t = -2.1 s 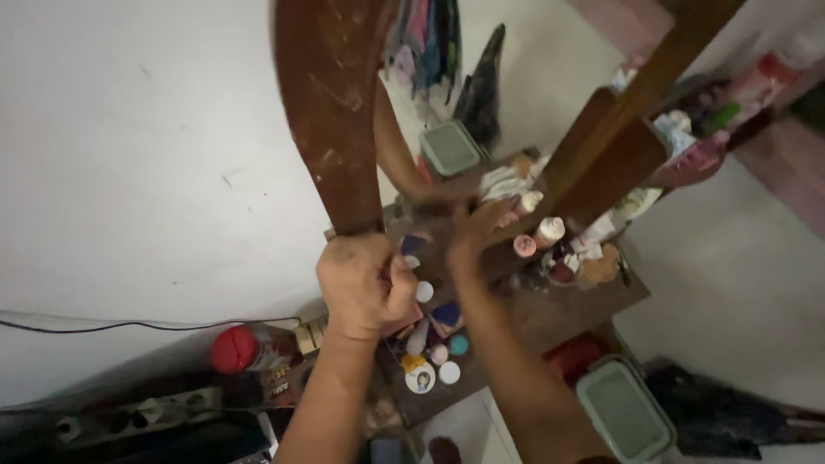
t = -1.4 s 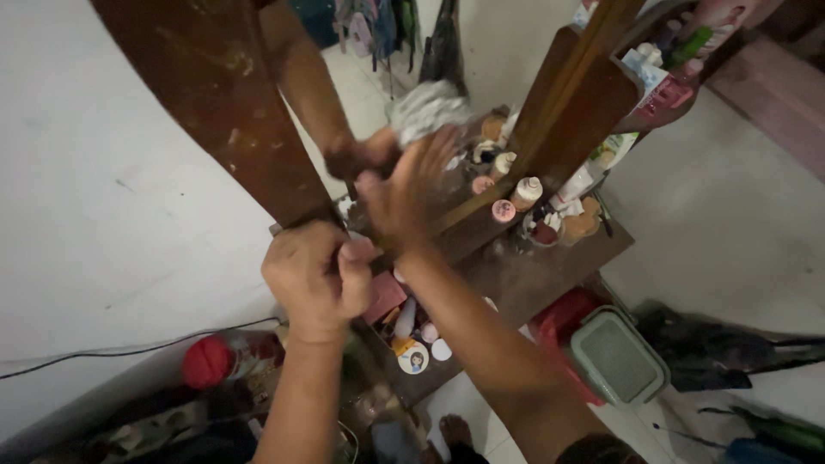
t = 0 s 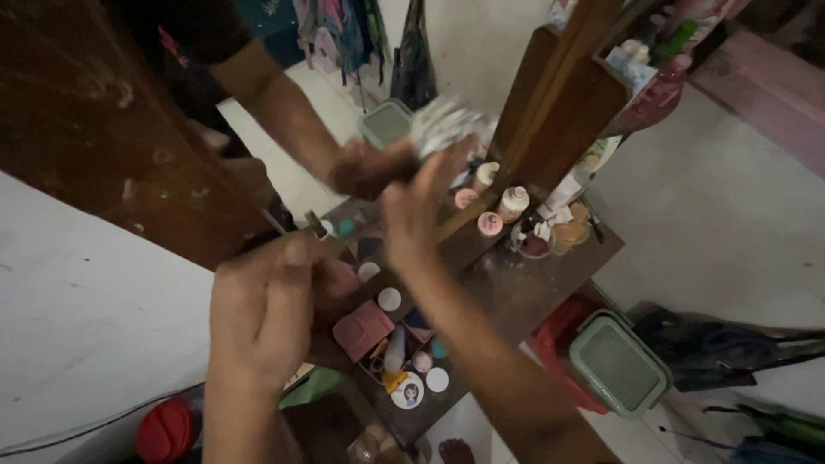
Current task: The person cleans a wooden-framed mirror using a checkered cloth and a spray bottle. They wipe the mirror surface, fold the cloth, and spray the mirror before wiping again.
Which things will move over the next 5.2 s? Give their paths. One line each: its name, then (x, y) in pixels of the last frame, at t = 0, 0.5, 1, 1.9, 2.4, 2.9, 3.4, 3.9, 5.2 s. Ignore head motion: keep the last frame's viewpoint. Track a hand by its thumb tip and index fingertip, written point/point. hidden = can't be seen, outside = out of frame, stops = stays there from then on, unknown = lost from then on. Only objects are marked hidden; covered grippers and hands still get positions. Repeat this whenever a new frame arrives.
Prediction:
checkered cloth: (451, 137) (384, 248) (462, 209) (368, 205) (384, 257) (465, 204) (518, 97) (364, 193) (474, 204)
left hand: (293, 238)/(337, 264) (296, 251)/(329, 274) (290, 249)/(328, 273) (293, 262)/(319, 281) (293, 260)/(321, 281) (287, 261)/(318, 283) (281, 265)/(311, 285) (278, 262)/(311, 288) (288, 271)/(319, 295)
right hand: (403, 177)/(460, 134) (344, 261)/(363, 245) (470, 201)/(473, 221) (321, 262)/(361, 204) (369, 261)/(349, 258) (473, 201)/(460, 196) (507, 114)/(529, 98) (329, 242)/(352, 202) (476, 194)/(476, 184)

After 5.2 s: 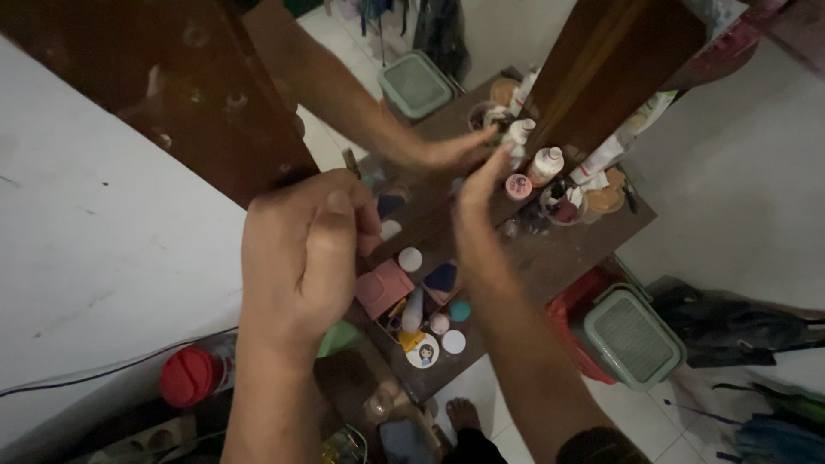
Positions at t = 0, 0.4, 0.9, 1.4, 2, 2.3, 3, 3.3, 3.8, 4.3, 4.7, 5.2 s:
checkered cloth: (505, 157) (509, 75) (381, 199) (425, 215) (488, 180) (509, 168) (465, 195) (421, 225) (381, 254) (484, 196) (527, 148) (495, 171)
left hand: (342, 197)/(367, 230) (339, 193)/(368, 228) (332, 206)/(358, 236) (342, 190)/(369, 220) (333, 181)/(364, 220) (338, 184)/(363, 222) (332, 192)/(366, 218) (340, 187)/(367, 224) (337, 190)/(365, 220) (336, 186)/(364, 215) (336, 182)/(371, 202) (340, 174)/(371, 201)
right hand: (509, 146)/(507, 136) (480, 137)/(509, 89) (317, 282)/(328, 202) (389, 245)/(420, 219) (460, 197)/(495, 179) (489, 185)/(515, 168) (451, 217)/(461, 210) (409, 248)/(416, 239) (364, 281)/(379, 265) (491, 201)/(488, 200) (519, 165)/(530, 153) (490, 194)/(494, 187)

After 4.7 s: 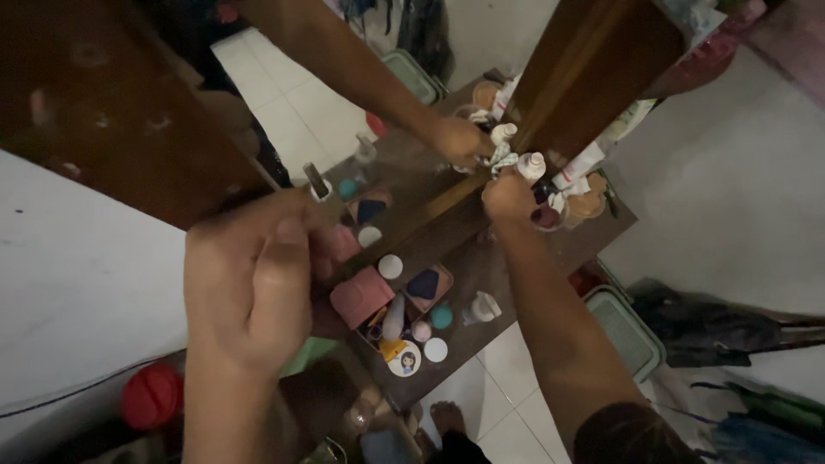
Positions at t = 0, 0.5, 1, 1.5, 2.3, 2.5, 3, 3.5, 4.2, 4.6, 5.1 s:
checkered cloth: (504, 165) (473, 187) (392, 249) (362, 283) (468, 190) (437, 216) (387, 252) (361, 272) (436, 230) (485, 159) (466, 90)
left hand: (289, 227)/(331, 241) (293, 218)/(332, 239) (294, 229)/(327, 255) (283, 235)/(317, 259) (287, 228)/(324, 257) (285, 231)/(323, 260) (288, 227)/(325, 251) (289, 227)/(329, 254) (286, 231)/(318, 251) (289, 228)/(324, 250) (286, 215)/(323, 246)
right hand: (496, 181)/(506, 169) (467, 210)/(472, 203) (380, 271)/(388, 265) (365, 298)/(370, 289) (457, 214)/(465, 206) (425, 238)/(433, 230) (378, 272)/(384, 269) (347, 296)/(357, 289) (447, 219)/(429, 216) (496, 148)/(474, 147) (377, 142)/(473, 95)

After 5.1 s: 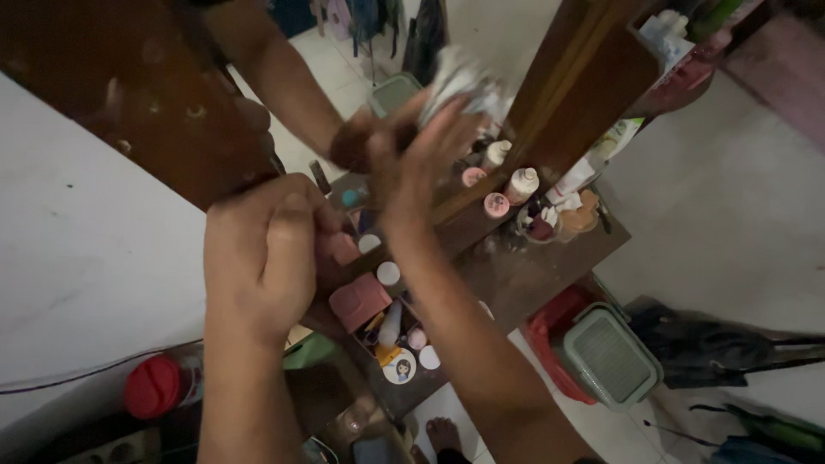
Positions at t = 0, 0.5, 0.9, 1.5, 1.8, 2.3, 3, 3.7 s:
checkered cloth: (464, 98) (466, 187) (514, 136) (429, 50) (473, 126) (543, 91) (374, 102) outside
left hand: (296, 197)/(327, 229) (300, 204)/(334, 227) (304, 201)/(331, 229) (297, 195)/(324, 222) (299, 199)/(321, 226) (298, 195)/(321, 217) (285, 208)/(316, 214) (285, 202)/(301, 219)
right hand: (381, 143)/(471, 103) (443, 188)/(473, 187) (547, 118)/(519, 101) (342, 175)/(425, 66) (418, 154)/(472, 132) (561, 54)/(552, 72) (296, 182)/(358, 86) outside

